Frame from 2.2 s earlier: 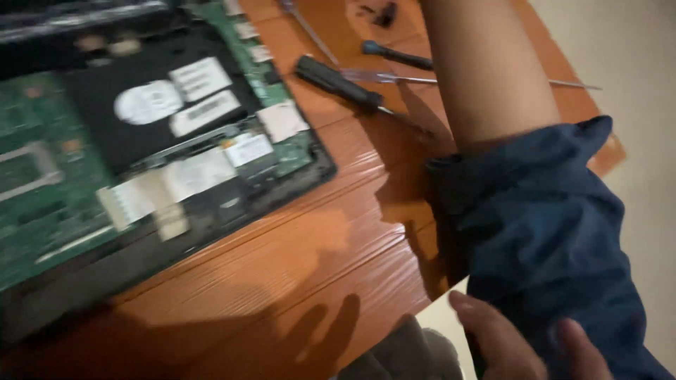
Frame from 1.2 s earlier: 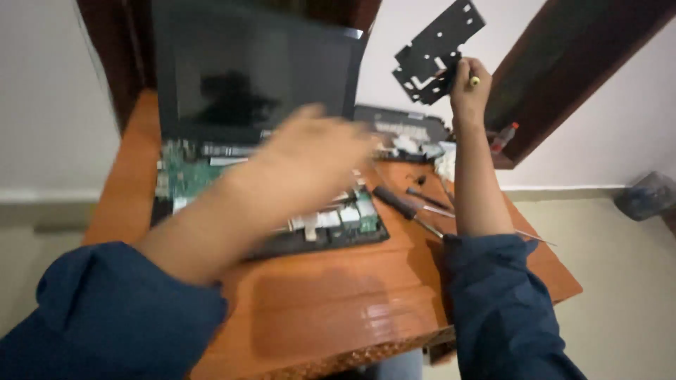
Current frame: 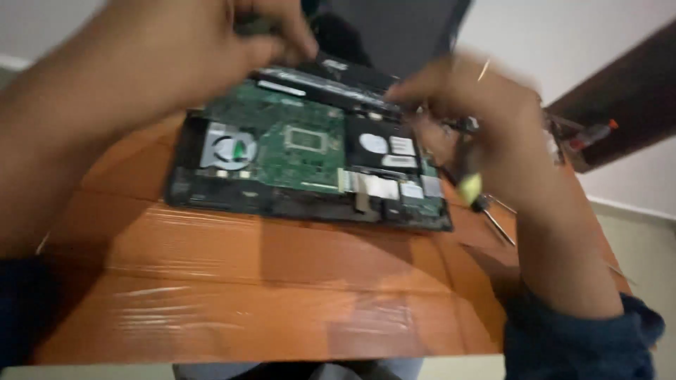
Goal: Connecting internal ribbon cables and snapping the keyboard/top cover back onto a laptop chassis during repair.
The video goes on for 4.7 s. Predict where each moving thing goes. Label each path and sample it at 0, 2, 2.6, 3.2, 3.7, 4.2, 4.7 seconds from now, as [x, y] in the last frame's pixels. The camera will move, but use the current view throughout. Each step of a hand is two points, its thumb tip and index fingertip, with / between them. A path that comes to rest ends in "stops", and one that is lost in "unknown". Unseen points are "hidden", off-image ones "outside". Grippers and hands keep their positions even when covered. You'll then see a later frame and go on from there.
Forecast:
black insulating sheet with cutouts: hidden [290, 124] [284, 122] [289, 120] [296, 129] [294, 105] [283, 104]
black screwdriver with yellow cap: [465, 164] [352, 159] [345, 160] [350, 163] [360, 157] [369, 160] [377, 196]
right hand: [407, 107]/[396, 94] [330, 160]/[321, 141] [322, 159]/[310, 135] [324, 161]/[312, 133] [344, 141]/[320, 125] [341, 143]/[336, 142] [344, 182]/[321, 161]

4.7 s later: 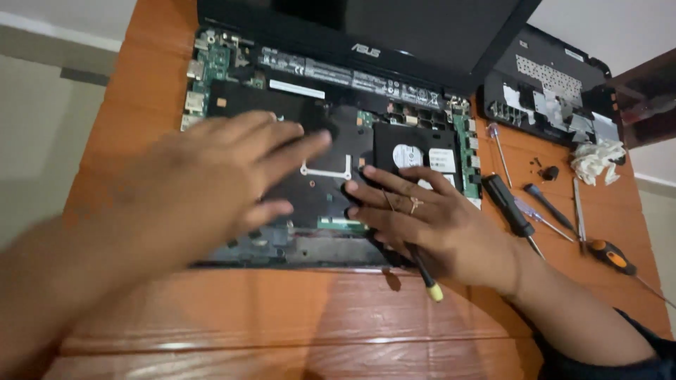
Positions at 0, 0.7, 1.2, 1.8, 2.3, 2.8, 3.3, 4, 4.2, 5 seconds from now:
black insulating sheet with cutouts: [306, 132] [301, 137] [290, 110] [267, 111] [281, 111] [306, 146] [312, 131] [251, 108] [340, 134] [268, 122]
black screwdriver with yellow cap: [421, 266] [426, 270] [408, 252] [426, 276] [430, 274] [451, 166] [415, 198] [378, 210] [421, 195] [520, 208]
left hand: [283, 215]/[318, 137] [218, 152]/[288, 101] [424, 180]/[442, 178] [359, 183]/[385, 174] [352, 212]/[359, 141] [371, 123]/[356, 112] [317, 149]/[291, 140] [399, 179]/[371, 139] [381, 186]/[342, 144] [365, 184]/[355, 203]
right hand: [379, 236]/[352, 213] [388, 231]/[357, 217] [416, 243]/[370, 208] [397, 233]/[362, 228] [389, 243]/[355, 208] [438, 149]/[426, 136] [438, 144]/[415, 136] [386, 177]/[374, 133] [450, 172]/[407, 136] [518, 178]/[453, 175]

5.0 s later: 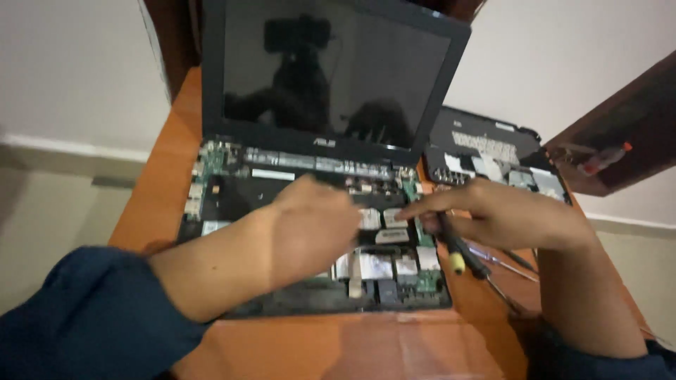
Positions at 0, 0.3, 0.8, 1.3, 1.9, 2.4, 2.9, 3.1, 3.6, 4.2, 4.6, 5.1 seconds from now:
black screwdriver with yellow cap: [451, 241] [431, 283] [450, 298] [515, 262] [562, 316] [552, 295] [532, 201] [533, 226] [541, 269] [563, 295] stops
black screwdriver with blue cap: [518, 259] [518, 259] [518, 259] [518, 259] [518, 259] [518, 259] [518, 259] [518, 259] [518, 259] [518, 259] [508, 235] [511, 249]
small black plastic piece: [502, 213] [502, 213] [502, 213] [502, 213] [502, 213] [502, 213] [502, 213] [502, 213] [502, 213] [545, 204] hidden hidden
left hand: [329, 236]/[323, 254] [310, 245]/[309, 256] [224, 206]/[265, 218] [235, 216]/[230, 215] [363, 238]/[378, 218] [374, 255]/[394, 234] [370, 244]/[395, 229] [362, 243]/[398, 227] [358, 249]/[397, 212] [376, 255]/[410, 209] [400, 213]/[452, 208] [403, 270]/[436, 246]
right hand: [444, 217]/[396, 221] [416, 251]/[379, 250] [475, 254]/[431, 251] [493, 248]/[483, 236] [559, 299]/[525, 270] [543, 284]/[515, 250] [533, 177]/[514, 179] [537, 214]/[521, 210] [549, 241]/[542, 247] [547, 209]/[544, 201] [529, 253]/[512, 226] [574, 257]/[570, 264]

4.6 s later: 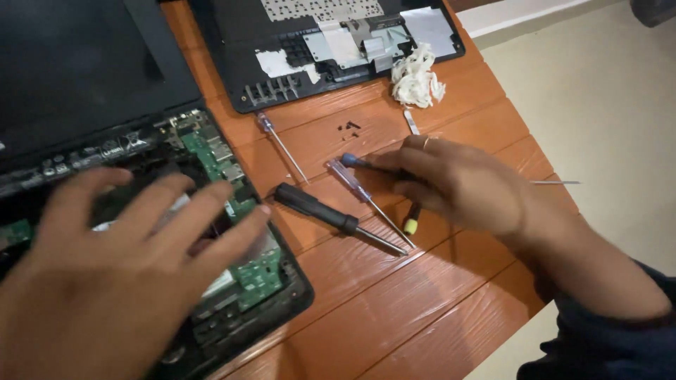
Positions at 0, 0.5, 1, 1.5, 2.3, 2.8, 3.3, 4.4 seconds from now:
black screwdriver with blue cap: [375, 166] [392, 173] [405, 179] [390, 196] stops
left hand: [161, 251]/[248, 196] [225, 309]/[261, 252] outside/[10, 282] outside/[78, 275] [155, 297]/[158, 242] [171, 283]/[182, 227] [168, 291]/[182, 230] [157, 275]/[166, 237]
right hand: [401, 189]/[372, 157] [449, 188]/[448, 193] [434, 200]/[420, 178] [353, 194]/[325, 171] [315, 137]/[278, 134] [364, 117]/[359, 122] [334, 126]/[349, 123] [111, 168]/[153, 174]

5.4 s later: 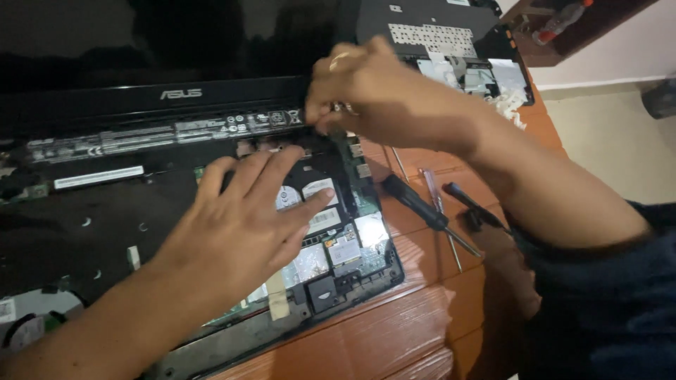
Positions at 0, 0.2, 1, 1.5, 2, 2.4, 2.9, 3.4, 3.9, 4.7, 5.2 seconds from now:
black screwdriver with yellow cap: [523, 239] [523, 239] [523, 239] [523, 239] [475, 177] [366, 128] [363, 133] [363, 130] [337, 125] [300, 80] [313, 64]
left hand: [299, 224]/[323, 194] [302, 228]/[329, 196] [296, 228]/[339, 187] [293, 226]/[329, 192] [305, 232]/[333, 187] [299, 228]/[327, 193] [302, 227]/[324, 192] [303, 228]/[328, 191] [299, 233]/[326, 202] [315, 204]/[306, 132] [315, 149]/[310, 161]
right hand: [324, 134]/[319, 126] [460, 125]/[462, 123] [507, 222]/[492, 202] [539, 220]/[547, 215] [503, 187]/[466, 160] [370, 116]/[336, 129] [372, 124]/[331, 131] [372, 124]/[331, 125] [356, 134]/[323, 125] [328, 115]/[318, 120] [263, 136]/[281, 66]

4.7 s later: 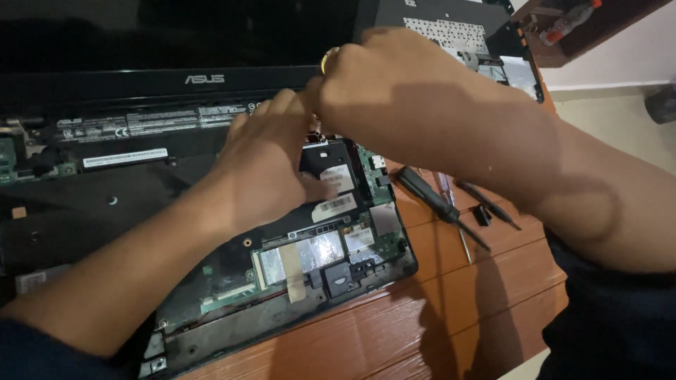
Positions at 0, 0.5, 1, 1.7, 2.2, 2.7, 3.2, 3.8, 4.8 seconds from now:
black screwdriver with yellow cap: [326, 69] [342, 51] [378, 87] [351, 121] [336, 115] [361, 111] [358, 113] [307, 99] [535, 250]
left hand: [337, 192]/[329, 121] [342, 136]/[336, 148] [361, 146]/[355, 97] [344, 188]/[321, 125] [362, 144]/[350, 106] [353, 171]/[335, 99] [349, 181]/[330, 158] [348, 186]/[329, 144] [222, 267]/[232, 211]
right hand: [353, 104]/[343, 108] [291, 122]/[312, 52] [350, 103]/[332, 42] [340, 86]/[417, 102] [297, 58]/[403, 109] [347, 105]/[418, 114] [339, 93]/[365, 59] [339, 108]/[338, 95] [594, 182]/[601, 170]

